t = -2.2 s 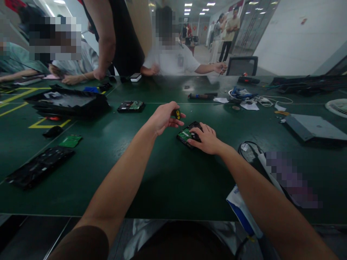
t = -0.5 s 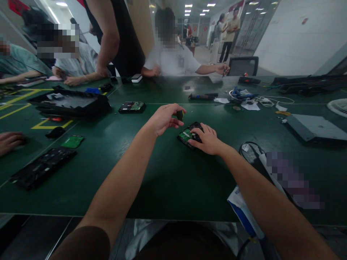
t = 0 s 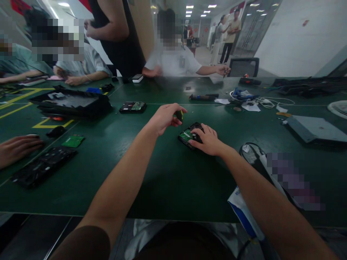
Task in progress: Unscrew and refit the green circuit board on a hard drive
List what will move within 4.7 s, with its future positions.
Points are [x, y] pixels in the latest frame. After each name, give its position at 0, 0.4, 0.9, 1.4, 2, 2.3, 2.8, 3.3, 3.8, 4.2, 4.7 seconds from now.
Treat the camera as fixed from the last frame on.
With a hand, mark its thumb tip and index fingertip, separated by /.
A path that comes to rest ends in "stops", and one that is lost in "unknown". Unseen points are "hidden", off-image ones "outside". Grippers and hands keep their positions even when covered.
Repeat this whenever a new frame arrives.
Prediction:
left hand: [182, 108]/[186, 111] [183, 108]/[185, 110] [183, 109]/[185, 111] [183, 108]/[185, 111] [182, 109]/[186, 113] [183, 107]/[185, 113] [183, 108]/[185, 113] [183, 108]/[186, 113] [185, 110]/[188, 115] stops

